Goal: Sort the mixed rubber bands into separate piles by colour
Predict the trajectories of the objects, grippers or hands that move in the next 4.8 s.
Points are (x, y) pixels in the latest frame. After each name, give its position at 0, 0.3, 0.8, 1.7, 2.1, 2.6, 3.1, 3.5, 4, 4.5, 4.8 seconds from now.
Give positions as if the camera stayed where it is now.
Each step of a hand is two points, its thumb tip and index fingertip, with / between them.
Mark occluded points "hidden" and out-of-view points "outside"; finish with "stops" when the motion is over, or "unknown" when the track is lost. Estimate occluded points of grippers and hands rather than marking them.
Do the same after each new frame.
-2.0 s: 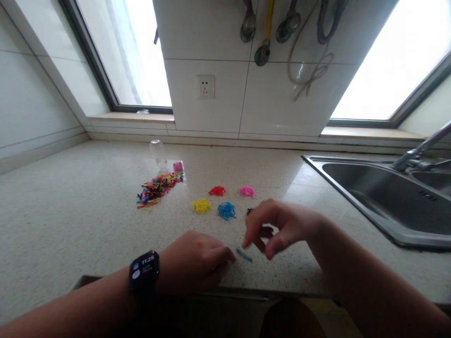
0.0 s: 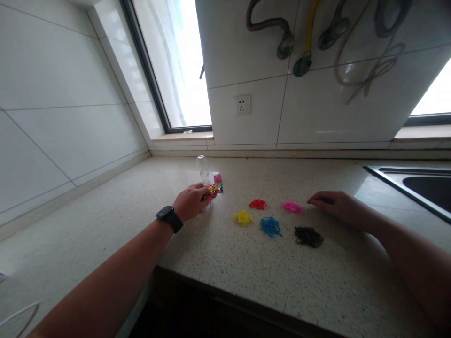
pink rubber band: hidden hidden (215, 195) (272, 208) (295, 208) hidden hidden hidden hidden hidden hidden
red rubber band: hidden hidden hidden hidden hidden hidden (227, 210) (227, 210) (225, 214) (226, 209) (249, 199)
left hand: (211, 197)/(211, 198) (211, 201)/(208, 202) (216, 197)/(214, 199) (270, 211)/(268, 209) (292, 211)/(295, 207) (286, 209)/(291, 209) (262, 285)/(271, 289) (260, 294)/(266, 294) (263, 301)/(261, 294) (263, 299)/(262, 294) (260, 296)/(262, 293)
right hand: (312, 203)/(309, 206) (313, 202)/(309, 206) (312, 204)/(308, 207) (309, 206)/(305, 208) (311, 204)/(307, 206) (311, 204)/(307, 206) (308, 204)/(304, 208) (276, 195)/(274, 198) (226, 213)/(230, 211) (229, 210)/(232, 210) (255, 203)/(256, 204)

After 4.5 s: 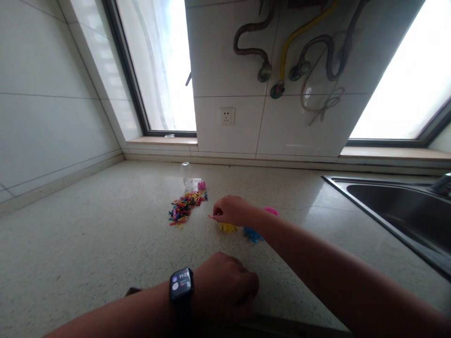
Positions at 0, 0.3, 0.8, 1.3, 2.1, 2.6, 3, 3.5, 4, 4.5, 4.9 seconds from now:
red rubber band: (211, 217) (235, 207) (258, 203) (252, 204) hidden hidden hidden hidden hidden hidden hidden
left hand: (249, 305)/(248, 299) (246, 302)/(248, 298) (243, 300)/(248, 301) (243, 299)/(248, 300) (243, 299)/(248, 299) (245, 299)/(249, 301) (212, 222)/(216, 222) (182, 206)/(184, 206) (186, 203)/(186, 204) (196, 202)/(194, 204) (216, 207)/(215, 210)
right hand: (214, 218)/(217, 218) (240, 210)/(240, 211) (261, 207)/(261, 207) (256, 206)/(256, 207) (265, 200)/(265, 202) (278, 201)/(276, 204) stops

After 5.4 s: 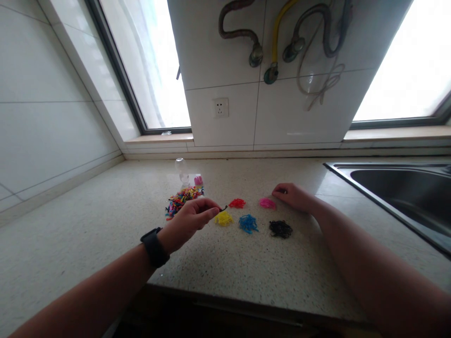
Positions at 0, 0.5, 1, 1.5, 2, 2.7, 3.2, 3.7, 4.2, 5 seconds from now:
black rubber band: (223, 209) (227, 210) (264, 226) (275, 229) hidden hidden hidden hidden hidden hidden
black rubber band: hidden hidden (194, 206) (194, 206) (194, 206) (194, 206) (194, 206) (195, 205) (257, 190) (277, 195)
left hand: (220, 211)/(219, 213) (224, 212)/(223, 214) (260, 227)/(257, 229) (273, 230)/(270, 230) (270, 286)/(272, 281) (266, 293)/(270, 287) (269, 296)/(265, 285) (270, 295)/(264, 285) (266, 296)/(266, 285) (264, 292)/(274, 288)
right hand: (273, 194)/(273, 196) (274, 194)/(273, 196) (274, 195)/(273, 196) (274, 194)/(273, 195) (274, 195)/(274, 196) (273, 191)/(271, 190) (206, 202)/(205, 202) (198, 203)/(200, 202) (260, 191)/(261, 193) (280, 200)/(282, 199)

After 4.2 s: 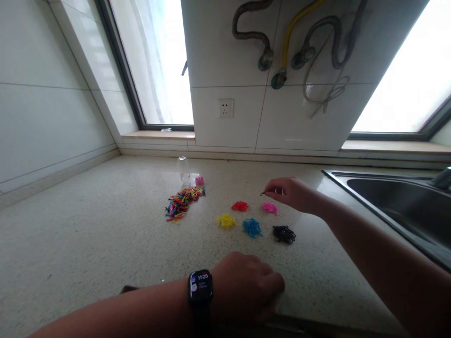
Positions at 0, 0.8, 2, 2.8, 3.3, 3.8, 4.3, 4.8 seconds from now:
black rubber band: (263, 193) (286, 201) hidden hidden hidden hidden hidden hidden
left hand: (273, 304)/(272, 292) (271, 299)/(281, 295) (270, 301)/(279, 296) (232, 222)/(235, 222) (186, 196)/(180, 196) (181, 199)/(178, 200) (181, 198)/(179, 199) (209, 197)/(206, 200)
right hand: (265, 195)/(266, 197) (288, 206)/(289, 204) (285, 209)/(285, 212) (287, 205)/(288, 210) stops

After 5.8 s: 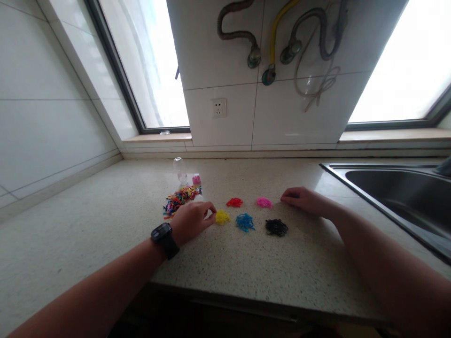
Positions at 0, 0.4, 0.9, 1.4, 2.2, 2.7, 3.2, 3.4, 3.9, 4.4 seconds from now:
black rubber band: hidden hidden hidden hidden hidden (202, 186) (258, 190) (261, 198) (274, 213) hidden
left hand: (215, 215)/(215, 215) (217, 219)/(219, 218) (243, 274)/(246, 271) (242, 272)/(244, 266) (242, 269)/(245, 265) (242, 271)/(244, 266) (241, 270)/(244, 267) stops
right hand: (281, 200)/(283, 204) (281, 200)/(283, 204) (281, 200)/(283, 204) (237, 193)/(236, 194) (202, 189)/(202, 190) (206, 187)/(203, 187) (259, 190)/(258, 191) (262, 200)/(261, 202) (277, 213)/(275, 214) (280, 214)/(278, 213)

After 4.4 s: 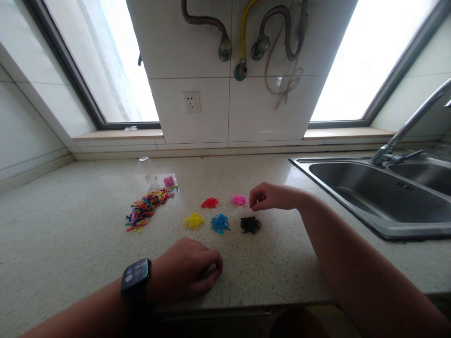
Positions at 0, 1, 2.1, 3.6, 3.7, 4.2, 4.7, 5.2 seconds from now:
yellow rubber band: hidden hidden hidden (191, 208) (188, 213) (185, 219) (189, 223) hidden
left hand: (215, 273)/(217, 274) (183, 209)/(187, 208) (158, 194)/(160, 194) (189, 210)/(191, 217) (187, 212)/(189, 219) (182, 222)/(182, 224) (185, 227)/(185, 228) (202, 265)/(189, 272)
right hand: (253, 211)/(252, 210) (250, 189)/(250, 191) (249, 188)/(249, 192) (253, 184)/(253, 187) (253, 183)/(253, 188) (254, 183)/(254, 187) (254, 183)/(253, 187) (254, 180)/(253, 183)

